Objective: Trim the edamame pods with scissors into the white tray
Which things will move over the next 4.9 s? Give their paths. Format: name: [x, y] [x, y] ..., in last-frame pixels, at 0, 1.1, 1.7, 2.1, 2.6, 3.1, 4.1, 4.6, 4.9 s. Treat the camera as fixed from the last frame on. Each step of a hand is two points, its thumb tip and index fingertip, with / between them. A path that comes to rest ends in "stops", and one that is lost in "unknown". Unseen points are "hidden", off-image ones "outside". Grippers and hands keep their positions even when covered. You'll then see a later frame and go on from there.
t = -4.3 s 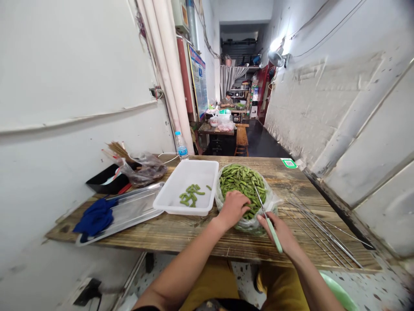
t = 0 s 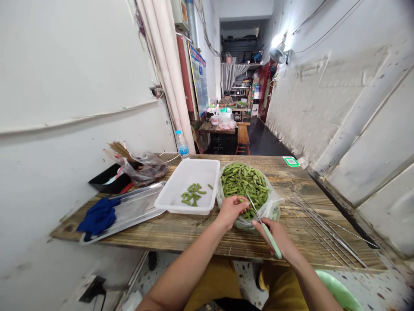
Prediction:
left hand: [251, 202]/[248, 201] [246, 206]/[249, 208] [224, 192]/[225, 189] [245, 205]/[246, 206] [251, 208]/[251, 210] [246, 198]/[239, 198] [219, 190]/[222, 183] [244, 209]/[243, 209] [246, 203]/[244, 200]

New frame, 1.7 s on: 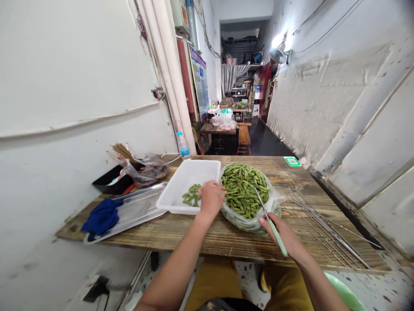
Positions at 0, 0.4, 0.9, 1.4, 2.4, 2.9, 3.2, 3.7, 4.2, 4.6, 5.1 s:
scissors with mint green handles: [270, 221] [268, 225] [265, 226] [265, 225] [266, 225] [268, 226] [265, 227] [264, 226] stops
left hand: [224, 192]/[226, 189] [245, 205]/[246, 206] [251, 208]/[252, 209] [246, 198]/[240, 198] [219, 190]/[223, 183] [244, 209]/[243, 209] [246, 202]/[244, 200] [249, 201]/[246, 198] [250, 204]/[249, 203] [246, 199]/[244, 201] [249, 207]/[248, 212]
right hand: [260, 220]/[264, 226] [258, 223]/[262, 229] [255, 225]/[259, 231] [255, 224]/[259, 230] [256, 223]/[259, 229] [257, 225]/[261, 231] [256, 225]/[260, 232] [255, 224]/[261, 231] stops

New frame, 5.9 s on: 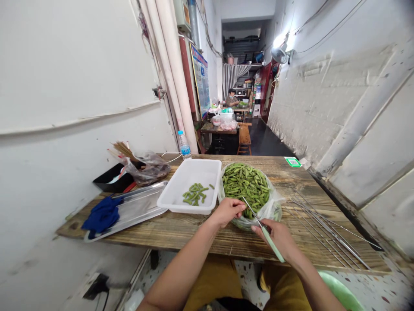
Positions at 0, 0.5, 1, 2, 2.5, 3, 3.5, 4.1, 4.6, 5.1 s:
left hand: [248, 207]/[248, 211] [229, 196]/[230, 189] [251, 211]/[249, 211] [251, 202]/[251, 202] [249, 207]/[252, 209] [251, 210]/[252, 213] [252, 198]/[242, 198] [253, 202]/[247, 208] [235, 194]/[236, 197] [242, 197]/[242, 200]
right hand: [253, 226]/[259, 235] [258, 221]/[262, 228] [258, 224]/[263, 231] [256, 223]/[261, 227] [258, 228]/[260, 224] [257, 227]/[263, 235] [256, 225]/[258, 230] [250, 223]/[254, 231] [259, 220]/[260, 228] [255, 226]/[261, 234]

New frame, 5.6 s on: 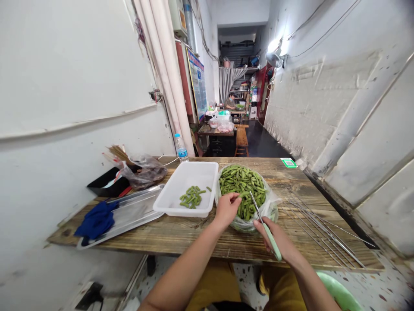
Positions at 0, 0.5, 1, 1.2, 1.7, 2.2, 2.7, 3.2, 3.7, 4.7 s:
green edamame pod: [239, 199] [240, 206] [235, 200] [229, 196] [239, 204] [240, 206] hidden hidden hidden hidden
left hand: [240, 198]/[241, 196] [245, 206]/[246, 206] [240, 201]/[241, 200] [238, 195]/[234, 196] [243, 202]/[246, 206] [245, 205]/[244, 214] [210, 189]/[211, 180] [233, 195]/[235, 196] [248, 207]/[249, 205] [246, 204]/[242, 205]

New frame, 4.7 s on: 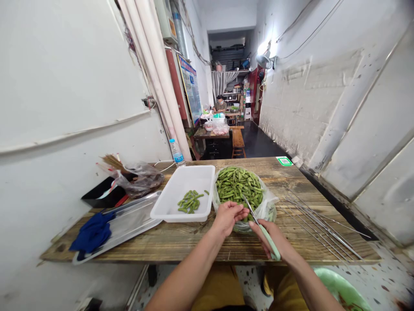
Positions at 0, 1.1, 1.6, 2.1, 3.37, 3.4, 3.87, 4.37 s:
left hand: [242, 205]/[238, 206] [244, 205]/[246, 205] [242, 209]/[242, 208] [238, 201]/[234, 200] [230, 208]/[234, 209] [229, 209]/[234, 209] [241, 203]/[244, 205] [244, 207]/[245, 212]

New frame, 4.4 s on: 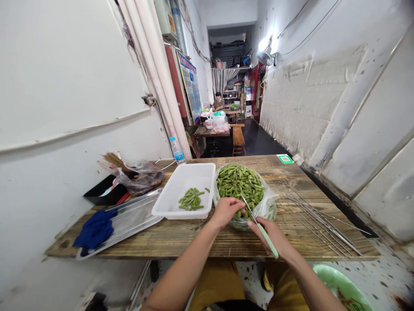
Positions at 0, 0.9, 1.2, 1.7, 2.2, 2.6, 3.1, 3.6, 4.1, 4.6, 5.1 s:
green edamame pod: hidden hidden hidden hidden [240, 204] [240, 207] [236, 196] [241, 203] hidden hidden hidden
left hand: [246, 204]/[246, 209] [237, 196]/[235, 197] [213, 188]/[214, 184] [233, 200]/[234, 204] [243, 205]/[245, 203] [244, 207]/[245, 208] [240, 196]/[234, 193] [245, 204]/[239, 202] [212, 192]/[214, 188] [238, 205]/[239, 205] [244, 208]/[245, 209]

